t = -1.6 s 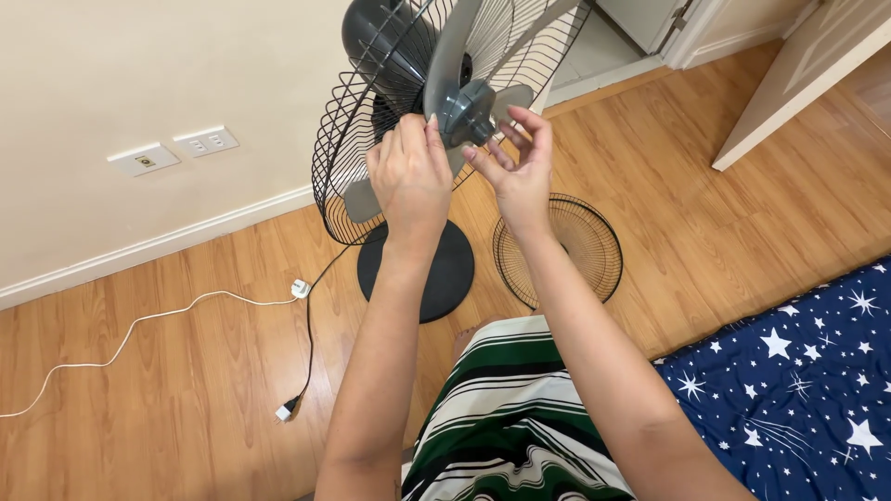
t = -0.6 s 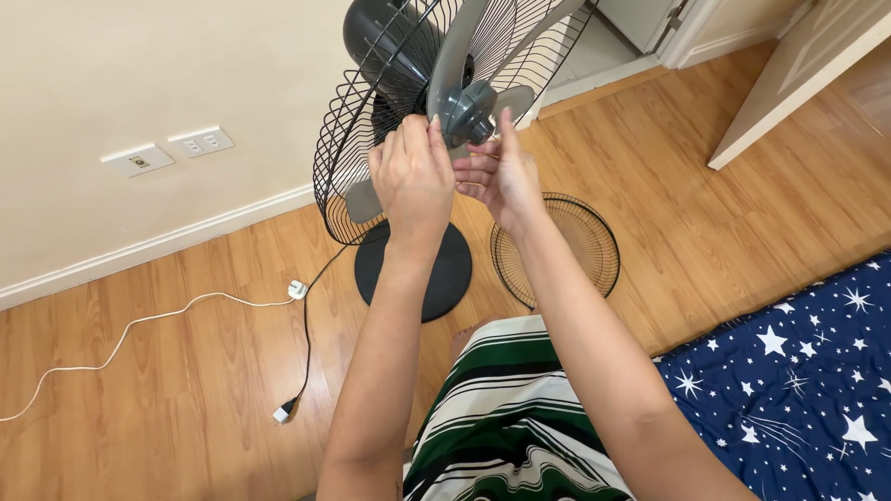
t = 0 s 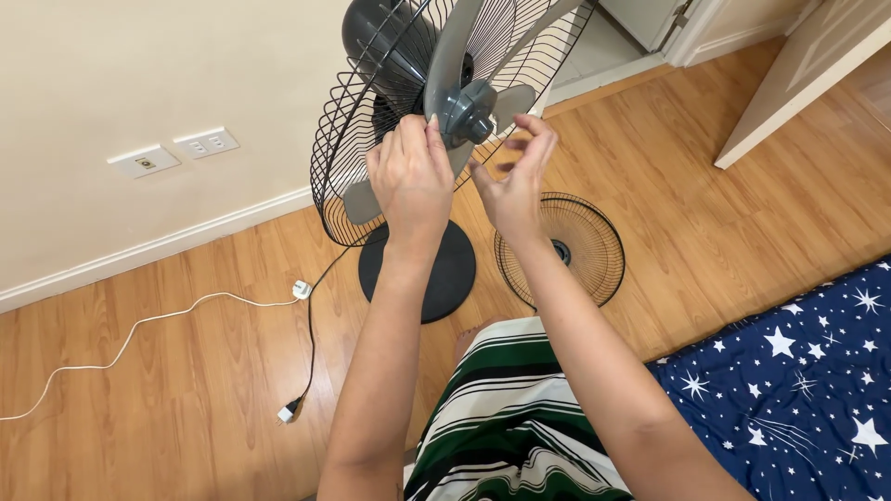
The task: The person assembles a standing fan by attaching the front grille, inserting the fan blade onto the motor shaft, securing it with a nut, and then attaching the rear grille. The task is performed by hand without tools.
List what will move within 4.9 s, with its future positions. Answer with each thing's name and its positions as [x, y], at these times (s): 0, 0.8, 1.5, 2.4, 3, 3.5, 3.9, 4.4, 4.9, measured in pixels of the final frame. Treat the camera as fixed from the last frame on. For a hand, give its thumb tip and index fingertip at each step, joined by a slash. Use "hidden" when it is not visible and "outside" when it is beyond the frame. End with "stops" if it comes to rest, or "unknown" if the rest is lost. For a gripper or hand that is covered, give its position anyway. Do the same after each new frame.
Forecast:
grey fan blade: [458, 106] [460, 108] [460, 106] [458, 107] [459, 103] [472, 100] [421, 106] [438, 94] [442, 115]
left hand: [434, 121]/[428, 132] [437, 124]/[431, 132] [434, 121]/[429, 131] [435, 122]/[428, 131] [436, 117]/[432, 123] [451, 108]/[448, 101] [488, 80]/[482, 67] [506, 117]/[504, 85] [414, 129]/[406, 137]
right hand: [475, 152]/[511, 130] [482, 147]/[511, 129] [497, 137]/[499, 134] [479, 126]/[463, 160] [462, 139]/[477, 170] [466, 141]/[503, 167] [456, 150]/[476, 152] [467, 153]/[479, 161] [456, 144]/[463, 160]

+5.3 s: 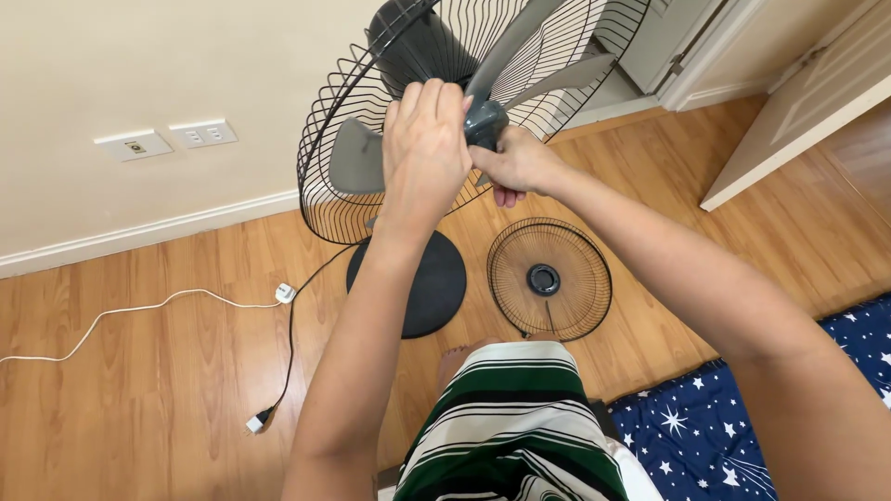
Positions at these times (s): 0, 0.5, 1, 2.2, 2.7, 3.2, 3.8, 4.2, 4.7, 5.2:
grey fan blade: [477, 116] [500, 108] [472, 131] [474, 133] [487, 136] stops
dark blade nut cap: [484, 136] [507, 139] [489, 143] [493, 147] [504, 154] stops
yellow and black screwdriver: [550, 319] [550, 319] [550, 319] [550, 319] [550, 319] [550, 319] [550, 319] [558, 317] [629, 306] [625, 303]
left hand: [467, 104]/[458, 111] [499, 119]/[479, 100] [420, 182]/[407, 178] [445, 153]/[403, 123] [432, 293]/[486, 272] [502, 348]/[492, 331] [495, 329]/[504, 316] [508, 329]/[519, 314] [491, 281]/[477, 283] [491, 262]/[489, 268]
right hand: [470, 150]/[492, 180] [475, 155]/[488, 179] [473, 155]/[481, 172] [472, 165]/[489, 186] [491, 354]/[495, 304] [573, 352]/[568, 356] [552, 369]/[568, 372] [542, 357]/[545, 362] [585, 330]/[591, 341] [591, 324]/[595, 328]

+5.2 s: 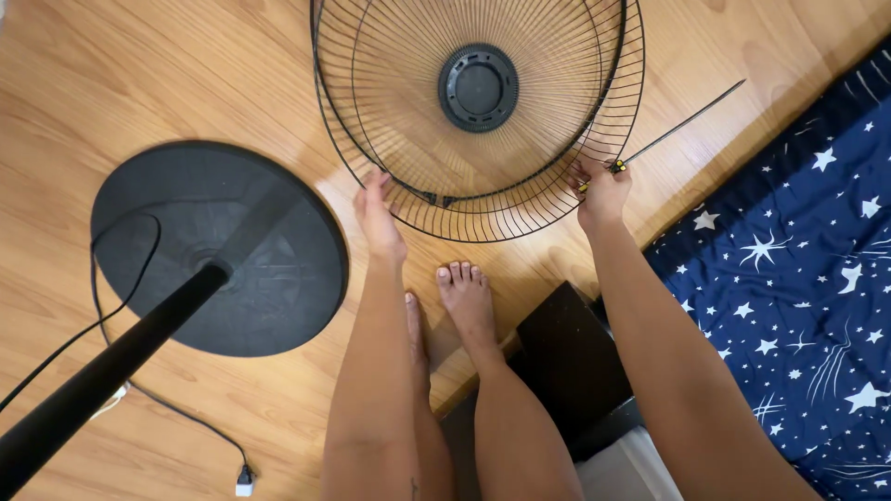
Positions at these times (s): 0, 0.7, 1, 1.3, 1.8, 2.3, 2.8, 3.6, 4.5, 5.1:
black wire front grille: [477, 86] [478, 49] [494, 37] [483, 36] [505, 148] [583, 189] outside hidden hidden hidden
yellow and black screwdriver: [654, 141] [660, 108] [670, 106] [657, 110] [706, 235] outside outside hidden hidden hidden
left hand: [370, 177]/[378, 172] [377, 156]/[382, 153] [392, 137]/[385, 140] [403, 168]/[393, 163] [382, 251]/[361, 239] [383, 379]/[295, 348] unknown
right hand: [587, 157]/[596, 157] [600, 114]/[600, 123] [633, 97]/[603, 117] [614, 109]/[595, 120] [609, 237]/[605, 233] [758, 299]/[736, 292] outside unknown

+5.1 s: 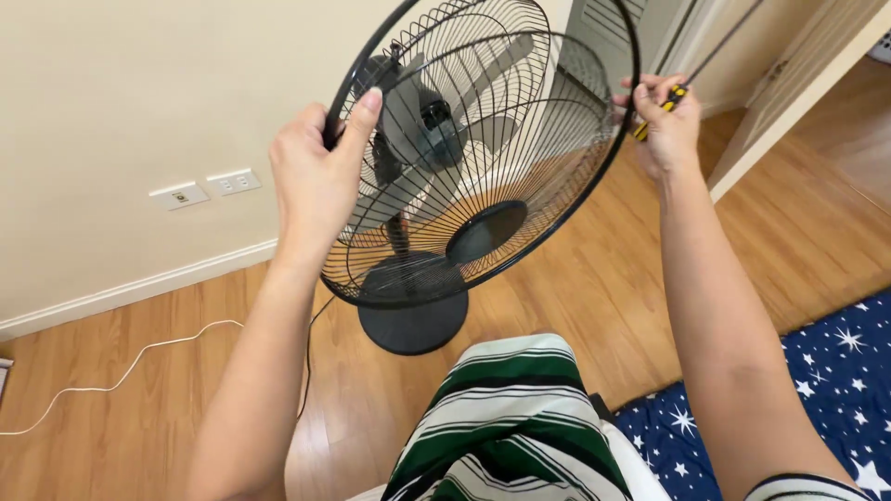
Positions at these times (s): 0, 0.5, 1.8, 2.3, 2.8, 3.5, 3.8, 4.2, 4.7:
black wire front grille: [480, 167] [461, 129] [460, 142] [453, 143] [451, 144] [458, 142] [453, 142] [456, 150] [469, 148]
yellow and black screwdriver: [689, 79] [595, 150] hidden [474, 228] [474, 226] [474, 224] [479, 212] [483, 217] [487, 214]
left hand: [371, 95]/[334, 156] [360, 87]/[344, 144] [401, 107]/[388, 154] [389, 100]/[382, 142] [379, 106]/[372, 144] [373, 108]/[347, 123] [357, 116]/[335, 135] [368, 129]/[318, 114] [367, 120]/[329, 107]
right hand: [638, 92]/[657, 100] [569, 148]/[568, 148] [458, 215]/[455, 209] [461, 222]/[455, 217] [450, 219]/[447, 219] [447, 213]/[445, 208] [452, 203]/[445, 198] [452, 205]/[448, 201] [454, 198]/[443, 192]

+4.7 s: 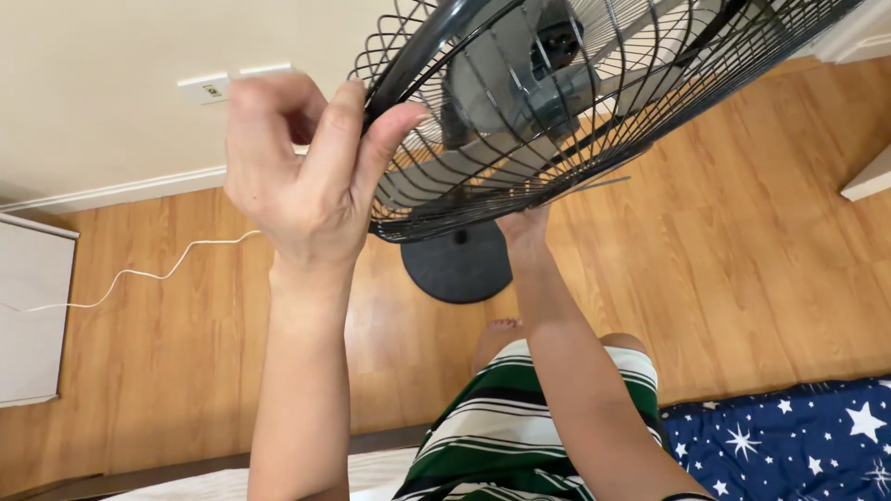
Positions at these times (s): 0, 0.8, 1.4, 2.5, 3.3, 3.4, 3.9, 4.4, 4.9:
black wire front grille: [585, 118] [582, 100] [593, 84] [592, 83] [585, 115] [580, 117] [546, 113] [520, 107] [523, 97]
yellow and black screwdriver: [578, 189] [562, 186] [579, 180] [586, 182] [568, 201] [561, 205] [552, 203] [558, 198] [569, 187]
left hand: [428, 107]/[357, 83] [376, 127]/[349, 76] [389, 127]/[379, 67] [436, 167]/[380, 71] [368, 160]/[351, 91] [355, 157]/[338, 79] [334, 135]/[331, 55] [296, 115]/[309, 68] [325, 143]/[324, 60]
right hand: [536, 160]/[523, 151] [538, 163]/[516, 151] [539, 148]/[521, 139] [558, 154]/[531, 138] [546, 172]/[532, 160] [543, 184]/[530, 170] [531, 189]/[520, 175] [536, 183]/[542, 166] [551, 167]/[545, 151]

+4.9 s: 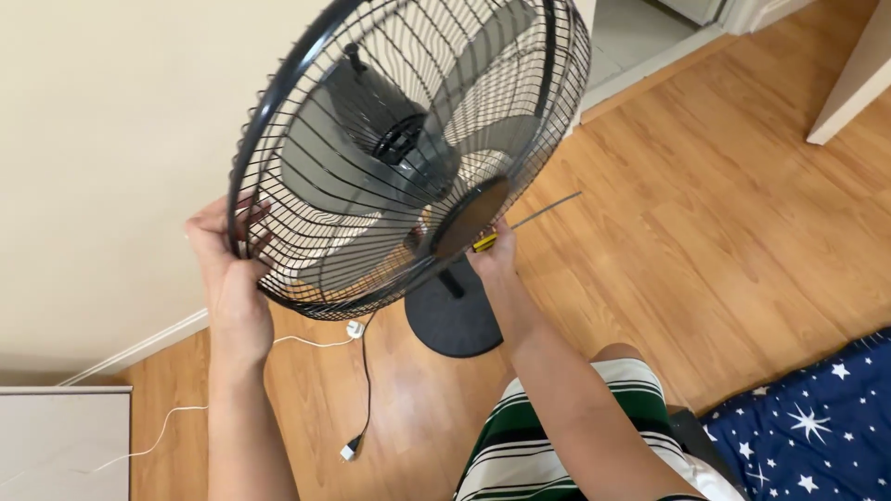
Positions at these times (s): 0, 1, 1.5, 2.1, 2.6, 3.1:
yellow and black screwdriver: [518, 225] [516, 222] [517, 220] [520, 218] [517, 217] [527, 205]
left hand: [255, 264]/[243, 208] [302, 244]/[217, 221] [331, 218]/[221, 213] [329, 215]/[285, 210] [331, 224]/[284, 213] [321, 237]/[283, 220]

